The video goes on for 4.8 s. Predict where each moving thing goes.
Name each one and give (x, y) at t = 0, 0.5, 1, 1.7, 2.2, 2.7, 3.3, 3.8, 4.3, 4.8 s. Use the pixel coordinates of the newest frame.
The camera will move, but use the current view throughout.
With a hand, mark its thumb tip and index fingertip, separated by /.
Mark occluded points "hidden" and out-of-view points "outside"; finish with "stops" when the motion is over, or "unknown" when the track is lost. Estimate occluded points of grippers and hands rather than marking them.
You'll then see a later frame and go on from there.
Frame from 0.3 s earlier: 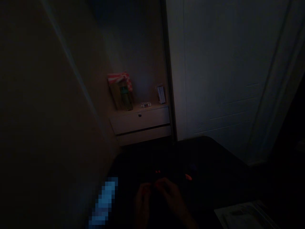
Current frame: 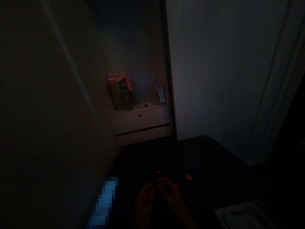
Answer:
left hand: (155, 188)/(154, 186) (155, 188)/(156, 187) (155, 187)/(156, 189) (155, 188)/(156, 190) (151, 187)/(153, 194) (154, 187)/(154, 191) (153, 187)/(155, 191) (155, 187)/(156, 190) (155, 188)/(156, 191) (156, 189)/(156, 189)
right hand: (157, 184)/(155, 183) (156, 185)/(154, 187) (156, 185)/(155, 188) (155, 189)/(152, 187) (154, 191)/(153, 186) (154, 192)/(152, 189) (154, 189)/(153, 187) (155, 188)/(154, 187) stops

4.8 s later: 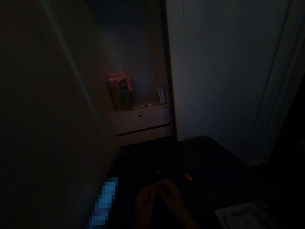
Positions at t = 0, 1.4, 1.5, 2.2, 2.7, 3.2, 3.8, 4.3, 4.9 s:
left hand: (157, 189)/(156, 189) (155, 188)/(156, 191) (154, 188)/(156, 191) (155, 188)/(157, 190) (154, 188)/(157, 192) (154, 188)/(156, 193) (156, 189)/(155, 185) (155, 188)/(155, 186) (152, 187)/(154, 197)

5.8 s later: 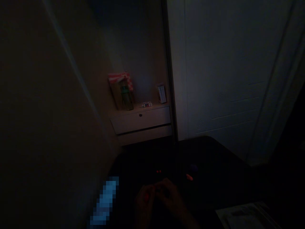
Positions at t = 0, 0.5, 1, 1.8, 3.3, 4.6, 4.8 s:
left hand: (155, 187)/(155, 188) (154, 187)/(156, 194) (153, 187)/(154, 197) (154, 187)/(156, 195) (156, 187)/(157, 190) (153, 187)/(155, 195) (153, 187)/(155, 196)
right hand: (155, 192)/(153, 188) (155, 190)/(153, 190) (155, 189)/(158, 191) (160, 182)/(156, 184) (156, 189)/(155, 188) stops

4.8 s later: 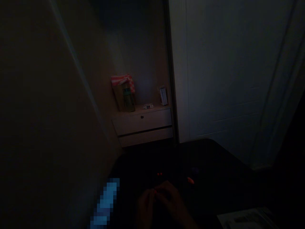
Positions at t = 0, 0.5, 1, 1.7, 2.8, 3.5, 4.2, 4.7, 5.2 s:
small red clay piece: (155, 191) (156, 191) (158, 191) (161, 187) (159, 185) (164, 176) hidden hidden hidden
right hand: (156, 192)/(154, 191) (155, 193)/(155, 191) (157, 191)/(157, 191) (162, 184)/(159, 195) (161, 186)/(157, 188) (165, 177)/(161, 176) (166, 173)/(162, 172) (167, 174)/(162, 175) (167, 173)/(162, 173)

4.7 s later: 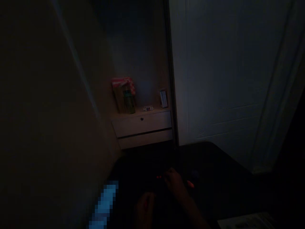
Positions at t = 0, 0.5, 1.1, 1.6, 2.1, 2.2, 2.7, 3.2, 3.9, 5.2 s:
red clay lump: (147, 204) (147, 203) (147, 193) (148, 195) (148, 192) (149, 192) (148, 193) (152, 195) (148, 199) (147, 200)
left hand: (154, 194)/(156, 199) (154, 194)/(156, 198) (151, 191)/(149, 185) (153, 192)/(149, 186) (153, 193)/(151, 187) (152, 193)/(149, 185) (148, 191)/(150, 189) (151, 192)/(153, 194) (151, 193)/(152, 195) (156, 195)/(150, 200)
right hand: (166, 177)/(161, 178) (166, 176)/(162, 176) (166, 181)/(160, 176) (167, 176)/(163, 177) (167, 176)/(163, 174) (167, 177)/(162, 172) (152, 198)/(147, 190) (154, 192)/(153, 196) (153, 195)/(152, 197) (156, 188)/(157, 193)

